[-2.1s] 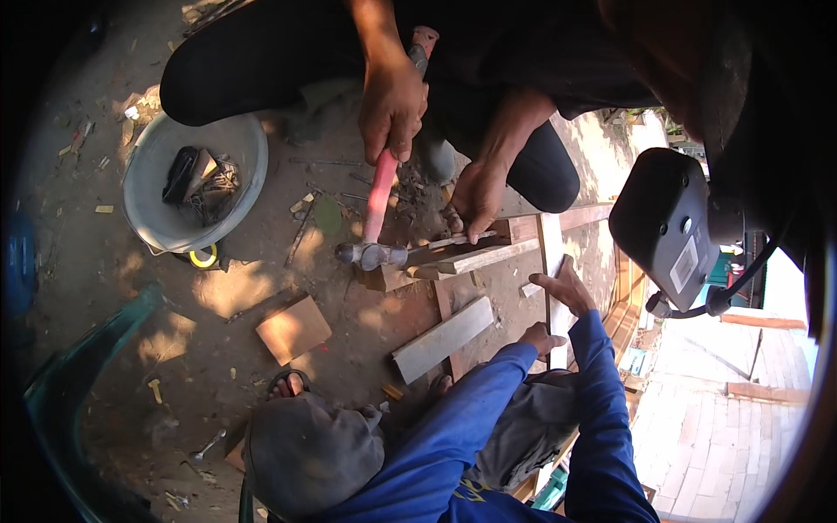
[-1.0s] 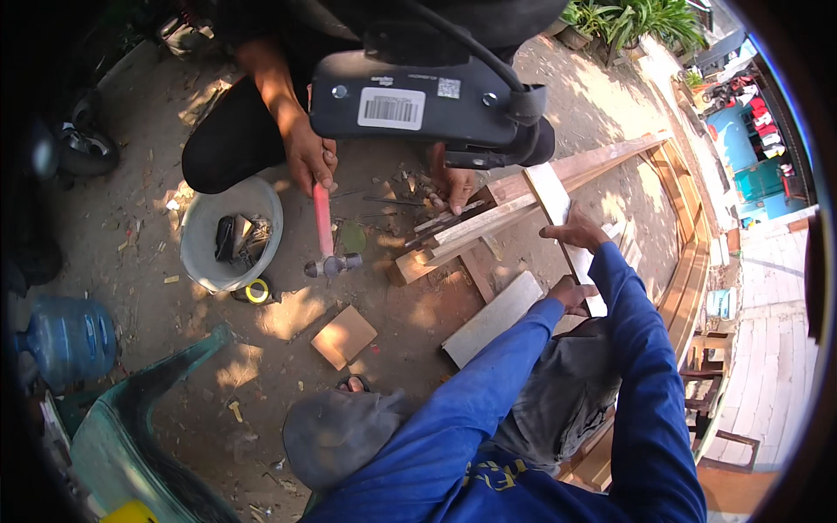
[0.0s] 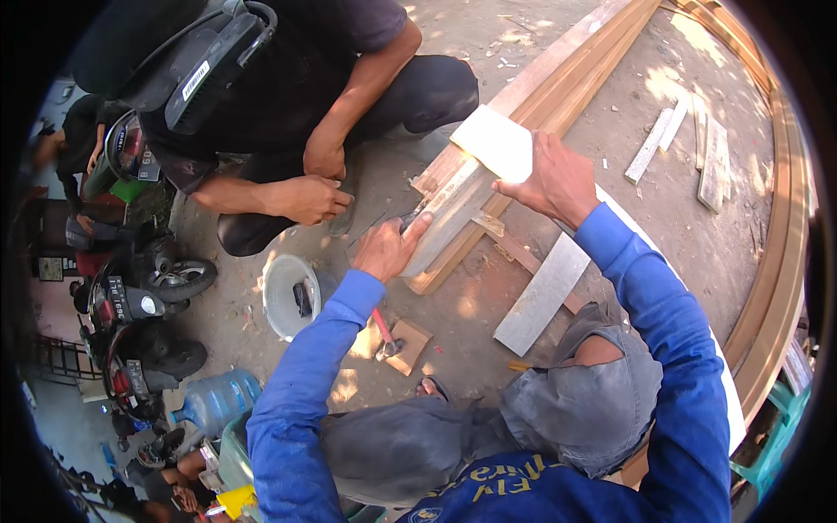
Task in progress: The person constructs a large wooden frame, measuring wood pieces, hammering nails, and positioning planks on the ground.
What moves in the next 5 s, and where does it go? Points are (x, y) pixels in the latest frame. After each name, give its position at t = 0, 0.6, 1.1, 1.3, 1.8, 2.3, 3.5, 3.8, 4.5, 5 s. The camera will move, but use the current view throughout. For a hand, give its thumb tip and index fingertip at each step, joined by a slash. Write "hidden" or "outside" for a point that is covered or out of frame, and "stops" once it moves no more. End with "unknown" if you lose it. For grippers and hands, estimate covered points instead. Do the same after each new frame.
yellow and black tape measure: (333, 329) (333, 329) (333, 329) (333, 329) (333, 329) (333, 329) (324, 360) (324, 348) (317, 355) (285, 348)
left hand: (429, 217)/(407, 242) (429, 222)/(400, 238) (427, 215)/(401, 233) (385, 190)/(401, 224) (334, 268)/(344, 275) (355, 334)/(338, 339) (301, 352)/(317, 345) (303, 338)/(316, 333) (302, 348)/(311, 342) (270, 341)/(277, 331)
right hand: (501, 185)/(540, 144) (503, 185)/(538, 142) (505, 183)/(538, 147) (496, 183)/(536, 146) (699, 284)/(715, 260) (693, 268)/(703, 245) (310, 236)/(306, 223) (381, 208)/(380, 197) (415, 220)/(416, 215) (418, 205)/(420, 197)

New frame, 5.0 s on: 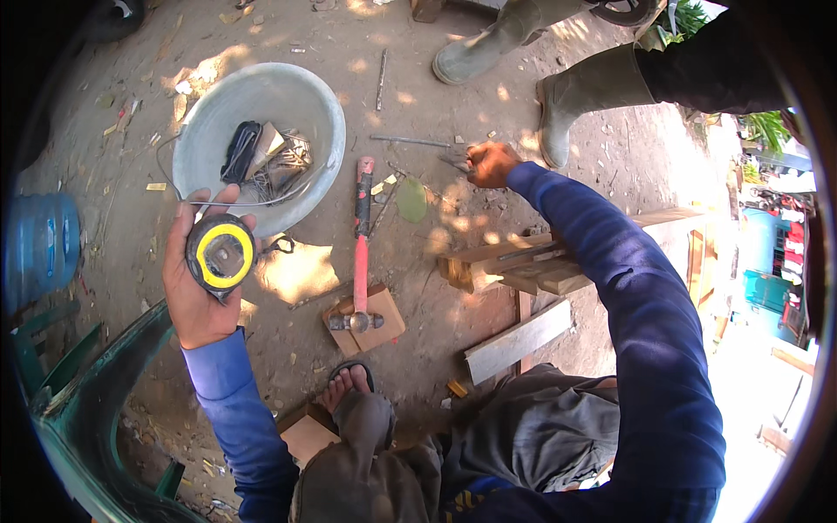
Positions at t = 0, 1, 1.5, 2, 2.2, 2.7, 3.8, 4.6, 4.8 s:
yellow and black tape measure: (220, 254) (243, 260) (227, 261) (220, 199) (191, 240) (155, 330) (191, 333) (184, 320) hidden
grey bucket of nails: (259, 149) (272, 148) (256, 146) (258, 165) (242, 207) (236, 259) (295, 255) (330, 241) (307, 246)
red-handled hammer: (361, 251) (361, 251) (361, 251) (368, 220) (344, 242) (462, 376) (559, 372) (545, 416) (544, 417)
bunch of thin metal rods: (458, 163) (429, 129) (364, 119) (332, 205) (323, 236) hidden hidden hidden hidden
left hand: (180, 211)/(208, 197) (202, 219)/(231, 214) (188, 227)/(212, 211) (173, 156)/(202, 129) (139, 187)/(169, 137) (150, 318)/(117, 252) (107, 313)/(152, 214) (80, 333)/(133, 192) unknown
right hand: (470, 169)/(472, 162) (422, 131)/(429, 124) (359, 138)/(368, 148) (343, 241)/(355, 242) (335, 257)/(350, 249) (481, 375)/(482, 354) (518, 407)/(523, 402) (494, 414)/(495, 414) (493, 411)/(492, 412)

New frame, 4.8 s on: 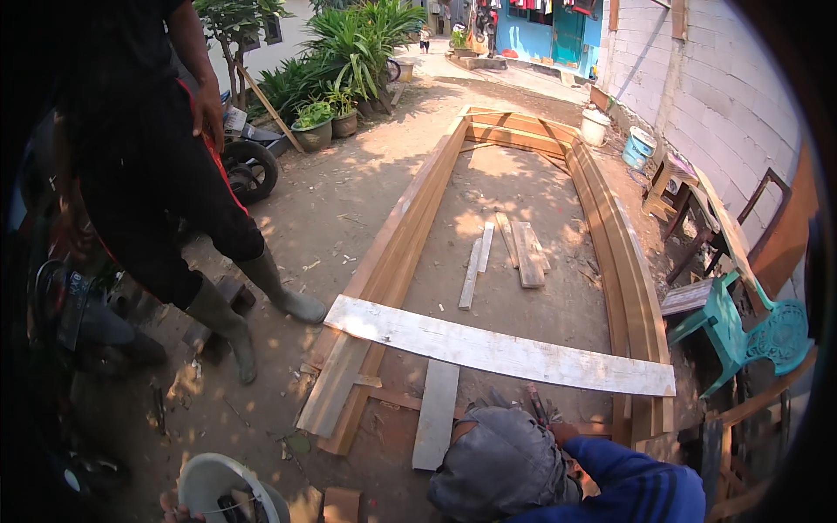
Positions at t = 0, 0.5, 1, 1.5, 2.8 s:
yellow and black tape measure: hidden hidden hidden (181, 388) (406, 209)
grey bucket of nails: (230, 494) (215, 482) (227, 426) (276, 355) (463, 220)
red-handled hammer: (539, 408) (552, 436) stops
left hand: outside/(164, 503) (104, 491)/(116, 458) (119, 447)/(136, 420) (142, 337)/(172, 316) (399, 150)/(422, 166)
right hand: (540, 437)/(549, 434) (565, 440)/(571, 441) (567, 456)/(575, 454) (568, 463)/(575, 457) (579, 462)/(585, 454)

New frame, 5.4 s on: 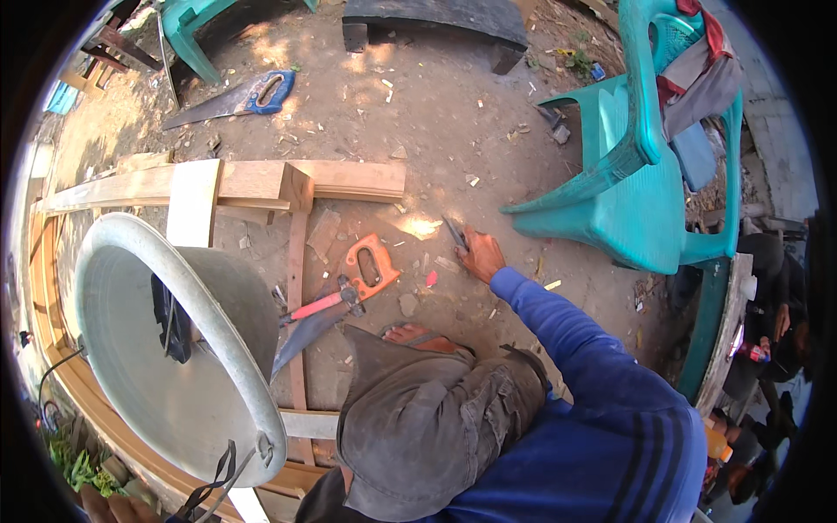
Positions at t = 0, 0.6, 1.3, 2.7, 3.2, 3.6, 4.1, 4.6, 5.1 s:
yellow and black tape measure: hidden outside outside hidden (472, 242) (456, 219) stops
grey bucket of nails: (177, 346) (158, 395) (264, 241) (415, 74) stops
red-handled hammer: (314, 307) (314, 307) (314, 307) (314, 307) (314, 307) (314, 307) (308, 317) (377, 307) (413, 288)
orange-handled hand saw: (330, 307) (330, 307) (330, 307) (330, 307) (330, 307) (330, 307) (325, 320) (369, 303) (362, 280)
bunch of thin metal rods: (456, 235) (455, 141) (462, 165) stops
long white plank: (194, 209) (194, 209) (194, 209) (194, 209) (194, 209) (205, 345) (204, 353) (209, 372) (205, 344)
right hand: (457, 250)/(465, 236) (459, 150)/(466, 145) (400, 231)/(369, 240) (421, 276)/(416, 271) (457, 247)/(465, 231) (451, 216)/(455, 197) (344, 300)/(340, 289) (402, 278)/(387, 271) (463, 303)/(451, 284)

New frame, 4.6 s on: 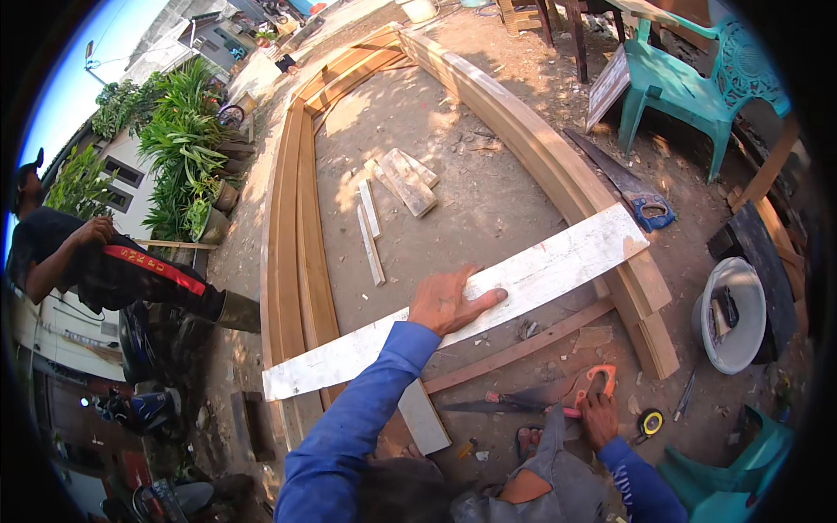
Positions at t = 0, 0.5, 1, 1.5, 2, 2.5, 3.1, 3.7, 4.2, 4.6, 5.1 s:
red-handled hammer: (556, 408) (600, 430) (674, 481) (789, 260) (777, 255) (776, 253) (674, 327) (705, 353) (765, 439) outside (599, 490)
orange-handled hand saw: (543, 396) (570, 384) (697, 393) (772, 240) (765, 251) (762, 257) (769, 272) stops
long white plank: (464, 303) (482, 286) (499, 279) (474, 303) (463, 299) (470, 296) (487, 288) (487, 288) (487, 288) (528, 279) (531, 253)
short grey-white board: (421, 416) (421, 416) (421, 416) (421, 416) (421, 416) (421, 416) (419, 381) (406, 284) (429, 267) stops
left hand: (503, 296)/(478, 274) (486, 276)/(467, 274) (485, 265)/(471, 273) (510, 281)/(482, 275) (503, 280)/(476, 274) (499, 279)/(477, 241) (505, 392)/(509, 374) (443, 368)/(419, 337) (521, 266)/(514, 227) (532, 303)/(544, 236) (539, 274)/(542, 230)
right hand: (585, 412)/(585, 398) (597, 469)/(607, 452) (637, 507)/(651, 502) (784, 296)/(787, 286) (774, 285)/(781, 281) (786, 214)/(783, 224) (674, 396)/(674, 387) (682, 400)/(684, 404) (762, 411)/(749, 396) (698, 491)/(697, 485) (616, 483)/(621, 488)

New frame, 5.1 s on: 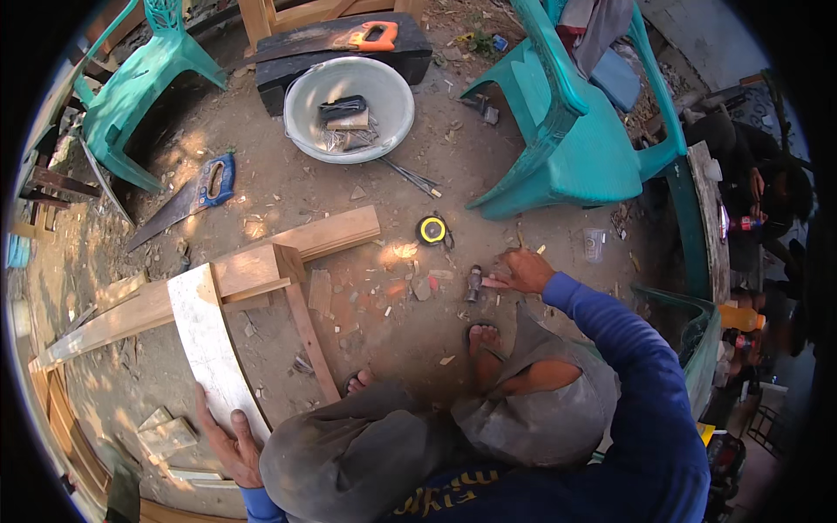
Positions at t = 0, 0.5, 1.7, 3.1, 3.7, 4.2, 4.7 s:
red-handled hammer: (498, 282) (483, 277) (502, 280) (407, 302) (395, 284) (375, 292) (372, 293)
long white plank: (222, 386) (220, 409) (252, 396) stops
long metal nail: hidden hidden (304, 208) (310, 228) (292, 230) (288, 211) (291, 227)
left hand: (235, 411)/(196, 385) (214, 401)/(188, 388) (301, 236)/(290, 247) (297, 238)/(298, 234) (283, 243)/(284, 241) (280, 233)/(279, 231) (284, 240)/(281, 240)
right hand: (493, 271)/(502, 262) (426, 189)/(428, 189) (502, 287)/(511, 271) (420, 307)/(404, 309) (414, 285)/(404, 293) (396, 292)/(389, 303) (386, 309)/(384, 308)

